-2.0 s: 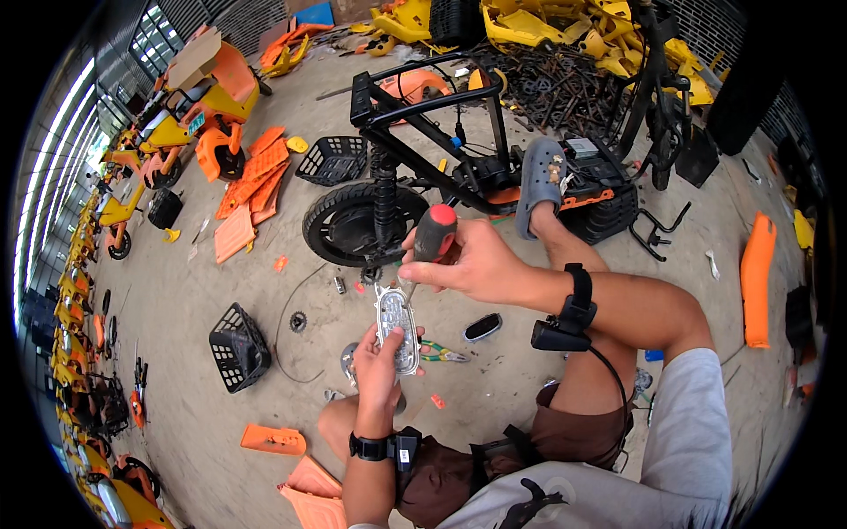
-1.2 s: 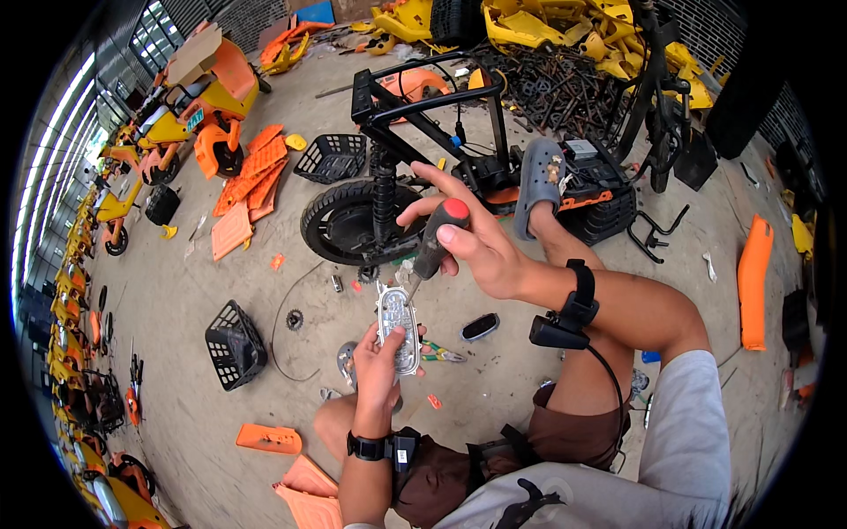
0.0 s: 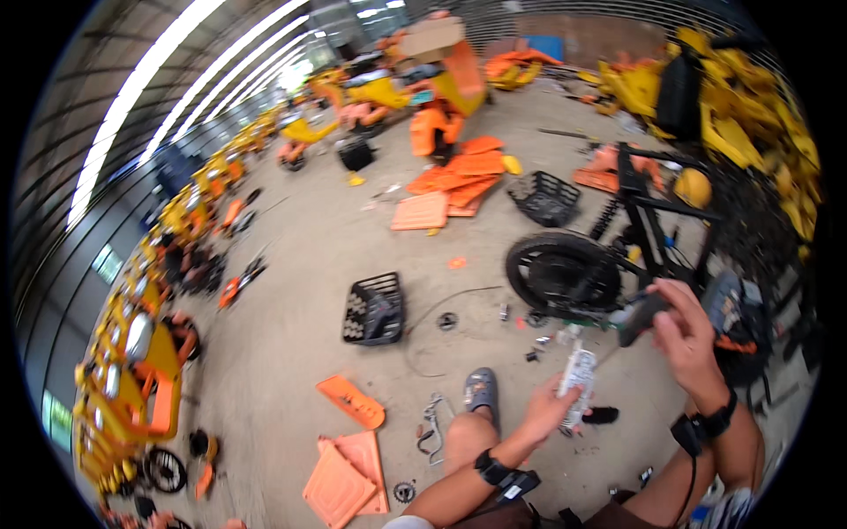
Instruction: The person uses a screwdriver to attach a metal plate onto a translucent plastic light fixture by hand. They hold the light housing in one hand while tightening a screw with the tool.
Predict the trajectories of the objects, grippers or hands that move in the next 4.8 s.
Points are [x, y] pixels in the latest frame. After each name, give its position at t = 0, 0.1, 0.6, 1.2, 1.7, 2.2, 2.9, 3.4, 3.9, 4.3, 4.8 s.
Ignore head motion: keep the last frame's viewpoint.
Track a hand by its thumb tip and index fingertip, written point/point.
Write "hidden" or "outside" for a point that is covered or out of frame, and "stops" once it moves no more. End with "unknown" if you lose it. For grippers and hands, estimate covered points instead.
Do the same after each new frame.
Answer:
red and black screwdriver: [633, 325] [635, 323] [624, 325] [639, 327] [635, 329] [638, 332] [634, 327] [637, 332] [638, 330] [635, 334] [647, 338]
oval translucent light fixture with metal plate: [577, 385] [568, 386] [545, 383] [555, 377] stops
left hand: [581, 387]/[583, 374] [570, 385]/[574, 376] [548, 383]/[553, 372] [562, 377]/[564, 367] stops
right hand: [662, 320]/[656, 284] [649, 321]/[649, 283] [622, 331]/[634, 285] [643, 325]/[649, 283] [636, 336]/[645, 288] [641, 327]/[649, 290] [642, 326]/[649, 277] [647, 327]/[647, 285] [642, 329]/[646, 292] [636, 336]/[640, 305] [641, 339]/[647, 299]

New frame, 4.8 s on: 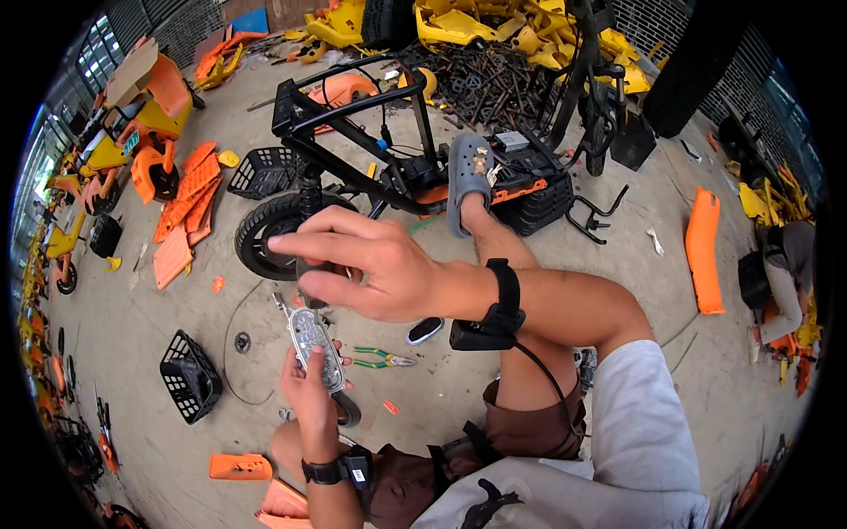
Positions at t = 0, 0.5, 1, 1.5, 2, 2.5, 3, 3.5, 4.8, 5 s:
red and black screwdriver: [314, 280] [305, 284] [307, 285] [303, 283] [302, 292] [316, 284] [318, 279] [319, 282] [317, 288] [307, 300]
oval translucent light fixture with metal plate: [316, 349] [314, 349] [312, 347] [311, 348] [314, 349] [349, 361] [354, 362] [349, 361] [334, 354] [331, 356]
left hand: [317, 346]/[317, 335] [317, 346]/[316, 335] [315, 346]/[316, 334] [314, 346]/[314, 333] [312, 346]/[317, 336] [342, 349]/[356, 347] [350, 350]/[361, 344] [345, 349]/[357, 341] [329, 345]/[338, 338] [326, 345]/[335, 339]
right hand: [311, 283]/[278, 243] [332, 271]/[285, 240] [327, 272]/[280, 246] [322, 280]/[284, 252] [316, 291]/[274, 260] [309, 287]/[284, 259] [311, 301]/[290, 249] [303, 306]/[288, 251] [317, 305]/[290, 256] [313, 316]/[283, 272]

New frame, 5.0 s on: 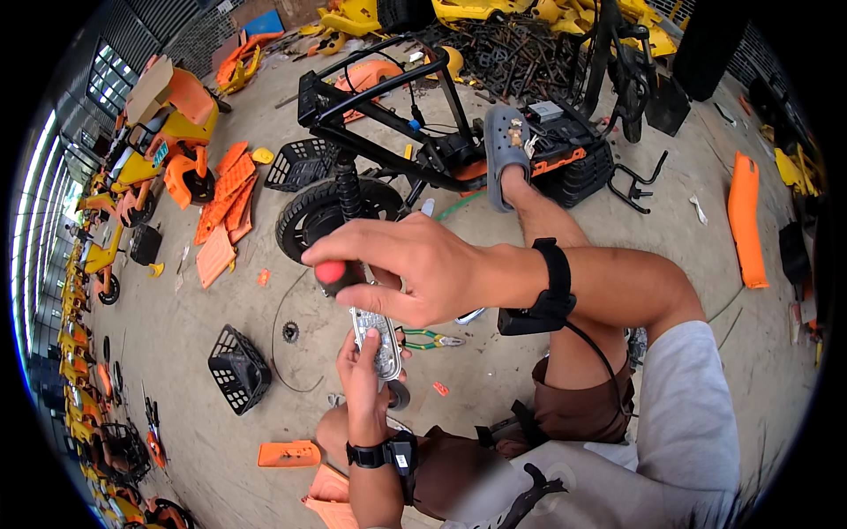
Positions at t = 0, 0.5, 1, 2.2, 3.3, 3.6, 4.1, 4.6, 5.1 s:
red and black screwdriver: [343, 283] [350, 263] [351, 272] [346, 276] [357, 262] [350, 255] [350, 262] [344, 268] [347, 270]
oval translucent light fixture with metal plate: [376, 339] [359, 335] [365, 332] stops
left hand: [370, 328]/[379, 321] [353, 326]/[360, 320] [363, 325]/[366, 313] [367, 325]/[373, 314] stops
right hand: [350, 299]/[316, 257] [342, 294]/[346, 235] [350, 293]/[345, 224] [359, 292]/[347, 230] [359, 280]/[340, 218] [356, 261]/[329, 201] [369, 252]/[329, 218] [354, 272]/[318, 226] [355, 273]/[321, 227]

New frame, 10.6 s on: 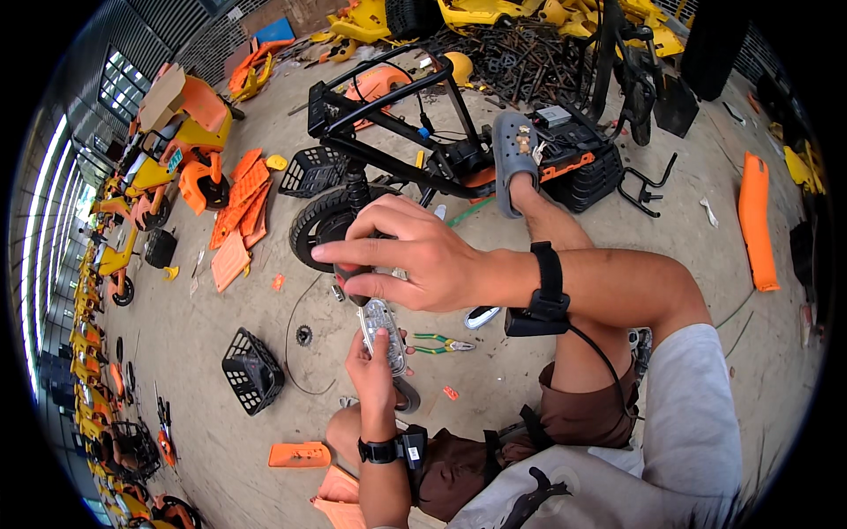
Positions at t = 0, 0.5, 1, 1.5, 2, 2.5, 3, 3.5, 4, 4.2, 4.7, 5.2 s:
red and black screwdriver: [355, 282] [354, 279] [357, 275] [364, 260] [354, 274] [359, 281] [359, 279] [355, 288] [358, 284] [360, 285] [358, 283] [360, 272]
oval translucent light fixture with metal plate: [383, 336] [384, 336] [384, 335] [380, 335] [380, 337] [381, 337] [381, 336] [380, 337] [377, 336] [379, 338] [372, 335] [365, 336]
left hand: [382, 328]/[386, 322] [384, 328]/[387, 321] [384, 327]/[388, 321] [380, 328]/[383, 322] [379, 329]/[382, 321] [380, 327]/[383, 321] [379, 328]/[381, 322] [378, 328]/[381, 322] [376, 328]/[379, 323] [378, 327]/[381, 322] [372, 328]/[375, 324] [367, 329]/[367, 326]
right hand: [362, 284]/[328, 257] [359, 278]/[328, 245] [356, 281]/[336, 246] [364, 268]/[350, 222] [362, 274]/[330, 238] [365, 292]/[335, 253] [363, 289]/[338, 251] [362, 302]/[335, 261] [361, 300]/[341, 258] [363, 307]/[347, 263] [360, 303]/[336, 254] [360, 283]/[355, 242]

